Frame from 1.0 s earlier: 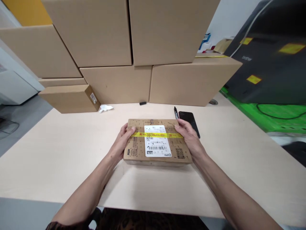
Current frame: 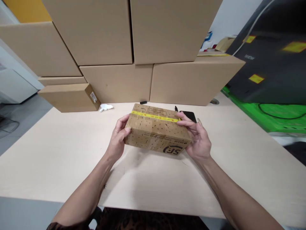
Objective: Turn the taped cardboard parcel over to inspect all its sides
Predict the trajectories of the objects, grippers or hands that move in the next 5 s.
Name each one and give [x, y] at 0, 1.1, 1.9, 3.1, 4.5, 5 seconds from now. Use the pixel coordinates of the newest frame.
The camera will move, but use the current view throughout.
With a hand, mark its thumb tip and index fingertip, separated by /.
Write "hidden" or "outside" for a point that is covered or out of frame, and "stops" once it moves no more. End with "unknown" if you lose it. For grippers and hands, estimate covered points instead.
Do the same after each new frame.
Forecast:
cardboard parcel with yellow tape: [158, 129] [158, 120] [158, 122] [157, 116] [157, 124] [155, 147]
left hand: [131, 126]/[131, 117] [120, 118]/[132, 115] [138, 127]/[136, 115] [144, 138]/[141, 117] [123, 125]/[129, 116] [135, 142]/[142, 121]
right hand: [200, 120]/[181, 124] [195, 117]/[183, 114] [186, 117]/[178, 116] [181, 122]/[170, 120] [190, 116]/[183, 114] [184, 116]/[178, 116]

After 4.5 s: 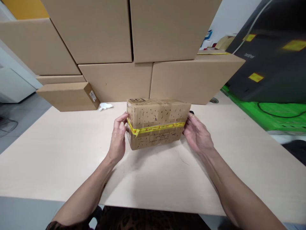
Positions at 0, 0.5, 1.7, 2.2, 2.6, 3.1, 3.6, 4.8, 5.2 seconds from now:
cardboard parcel with yellow tape: [157, 123] [155, 145] [141, 146] [153, 145] [155, 129] [153, 117] [159, 118] [154, 129] [163, 126]
left hand: [122, 124]/[128, 115] [134, 141]/[141, 120] unknown
right hand: [189, 115]/[183, 113] [184, 114]/[177, 115] [161, 172]/[162, 120] [174, 127]/[173, 114] unknown

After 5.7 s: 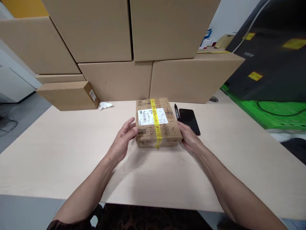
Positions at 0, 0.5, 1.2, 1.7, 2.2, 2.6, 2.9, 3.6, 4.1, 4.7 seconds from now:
cardboard parcel with yellow tape: [157, 123] [156, 118] [154, 125] [152, 125] [162, 114] [157, 120] [154, 122] [151, 119] [152, 112] [146, 108]
left hand: [139, 125]/[135, 118] [133, 126]/[131, 110] [133, 124]/[126, 108] [130, 128]/[126, 114] [127, 139]/[120, 105] [140, 140]/[124, 105] [143, 134]/[130, 109] [134, 132]/[127, 109] [125, 118]/[132, 115] [118, 114]/[124, 110]
right hand: [170, 122]/[167, 122] [193, 116]/[181, 108] [182, 118]/[176, 110] [178, 122]/[173, 113] unknown

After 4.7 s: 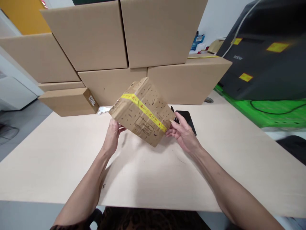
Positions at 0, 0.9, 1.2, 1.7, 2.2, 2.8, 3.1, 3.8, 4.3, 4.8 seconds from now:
cardboard parcel with yellow tape: [142, 112] [154, 112] [152, 111] [151, 116] [145, 118] [150, 122] stops
black marker pen: [173, 110] [173, 110] [173, 110] [173, 110] [173, 110] [173, 110] [173, 110] [179, 111] [184, 111] [194, 109]
left hand: [115, 118]/[122, 114] [154, 152]/[158, 134] [153, 147]/[157, 137] [128, 123]/[130, 118] [121, 126]/[113, 111] [128, 123]/[126, 116] [128, 122]/[126, 116] [126, 121]/[127, 118] [125, 121]/[127, 118] [133, 124]/[131, 117]
right hand: [169, 122]/[171, 111] [157, 134]/[181, 112] [156, 129]/[178, 107] [176, 114]/[165, 116] [187, 114]/[170, 117] [175, 117]/[167, 115] [183, 113]/[180, 112] [173, 124]/[169, 120] [184, 110]/[188, 108] [214, 98]/[207, 107]

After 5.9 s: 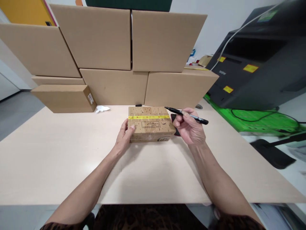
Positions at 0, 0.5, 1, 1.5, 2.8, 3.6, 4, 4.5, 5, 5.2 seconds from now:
black marker pen: [187, 116] [201, 123] [200, 124] [181, 155] [168, 160] stops
smartphone with red edge: [176, 125] [176, 125] [176, 125] [176, 125] [181, 121] [162, 134] [175, 135] [178, 134] [174, 135] [174, 135]
left hand: [135, 124]/[131, 118] [134, 124]/[132, 118] [134, 124]/[131, 117] [134, 124]/[131, 117] [133, 126]/[122, 114] [162, 151]/[164, 135] [172, 151]/[174, 134] [175, 150]/[175, 134] [174, 152]/[174, 130] [175, 152]/[174, 129]
right hand: [184, 113]/[184, 112] [183, 117]/[185, 119] [177, 120]/[183, 129] [182, 150]/[172, 150] [181, 118]/[188, 125] [168, 142]/[169, 129] [176, 142]/[179, 128] [180, 140]/[181, 129] [183, 140]/[182, 130] [184, 140]/[182, 130]

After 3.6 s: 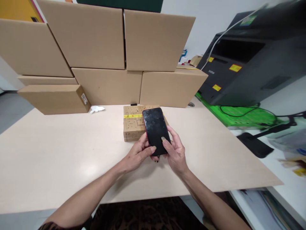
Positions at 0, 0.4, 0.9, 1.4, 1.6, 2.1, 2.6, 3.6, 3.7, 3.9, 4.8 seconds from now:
cardboard parcel with yellow tape: [141, 123] [141, 123] [141, 123] [141, 123] [141, 123] [141, 123] [141, 123] [141, 123] [141, 123] [146, 122] [155, 108]
smartphone with red edge: [157, 132] [176, 131] [181, 129] [175, 131] [174, 132] [183, 120] [172, 120] stops
left hand: [157, 147]/[159, 133] [167, 147]/[168, 131] [169, 146]/[170, 131] [169, 148]/[168, 127] [170, 148]/[168, 126] [155, 143]/[153, 126] [126, 125]/[125, 113] [117, 119]/[115, 112] [117, 118]/[116, 113] [123, 118]/[129, 119] [120, 129]/[108, 104]
right hand: [163, 139]/[164, 127] [171, 138]/[173, 125] [174, 137]/[174, 126] [177, 136]/[176, 127] [178, 136]/[176, 127] [189, 118]/[185, 122] [175, 114]/[176, 118] [181, 125]/[184, 124] [179, 124]/[182, 124] [171, 123]/[163, 127] [196, 112]/[181, 103]

